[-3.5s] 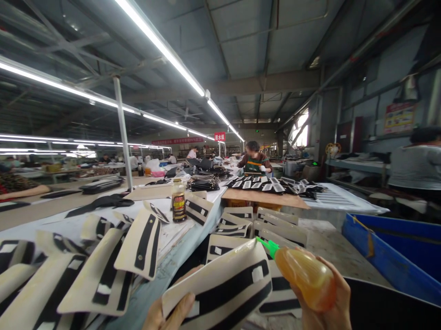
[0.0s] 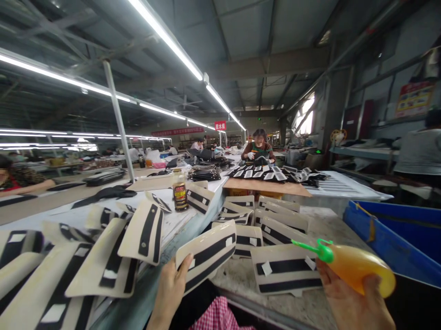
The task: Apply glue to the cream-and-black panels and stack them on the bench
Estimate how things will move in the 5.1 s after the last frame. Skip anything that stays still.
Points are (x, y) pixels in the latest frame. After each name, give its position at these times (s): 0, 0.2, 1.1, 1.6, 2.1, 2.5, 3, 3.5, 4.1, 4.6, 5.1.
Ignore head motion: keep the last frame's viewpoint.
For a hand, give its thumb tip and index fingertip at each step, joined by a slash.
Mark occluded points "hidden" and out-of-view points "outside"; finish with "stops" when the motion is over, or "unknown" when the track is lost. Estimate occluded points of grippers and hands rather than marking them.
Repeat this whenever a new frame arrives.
cream panel with black stripes: (208, 254) (214, 254) (229, 252) stops
amber glue bottle with green nozzle: (355, 267) (357, 269) (301, 259) (254, 263) (225, 267) (192, 254) (184, 228) (179, 211) stops
black-faced panel: (416, 303) (416, 303) (416, 303) (416, 303) hidden hidden hidden hidden (394, 299) (380, 301) outside
left hand: (192, 253)/(193, 251) (199, 248)/(200, 247) (212, 238)/(210, 237) (233, 269)/(224, 248) (226, 271)/(223, 251) (196, 258)/(188, 238) (204, 261)/(208, 257) (206, 264)/(209, 259) (214, 266)/(211, 260) (232, 276)/(225, 257) unknown
right hand: (375, 267)/(344, 250) (373, 265)/(345, 251) (316, 256)/(290, 247) (262, 259)/(246, 260) (231, 267)/(228, 284) (197, 263)/(192, 240) unknown

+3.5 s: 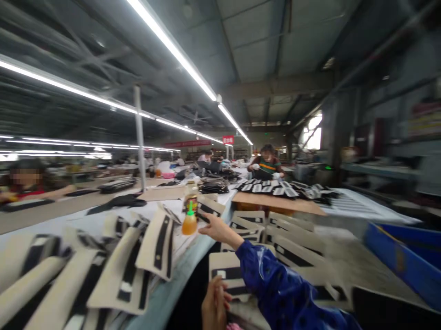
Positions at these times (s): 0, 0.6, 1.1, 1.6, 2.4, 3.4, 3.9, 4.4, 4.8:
left hand: (220, 284)/(221, 278) (227, 286)/(222, 279) (249, 299)/(240, 277) unknown

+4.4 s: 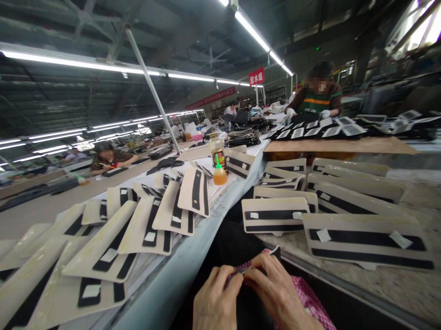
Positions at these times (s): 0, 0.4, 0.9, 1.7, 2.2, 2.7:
black-faced panel: (249, 300) (253, 302) (253, 302) (257, 296) stops
left hand: (228, 284)/(244, 277) (226, 295)/(241, 273) (227, 292)/(239, 272) (235, 286)/(236, 263) unknown
right hand: (249, 274)/(246, 279) (255, 297)/(250, 302) (260, 273)/(250, 268) (252, 262)/(258, 270) (257, 262)/(263, 270) (256, 256)/(257, 265)

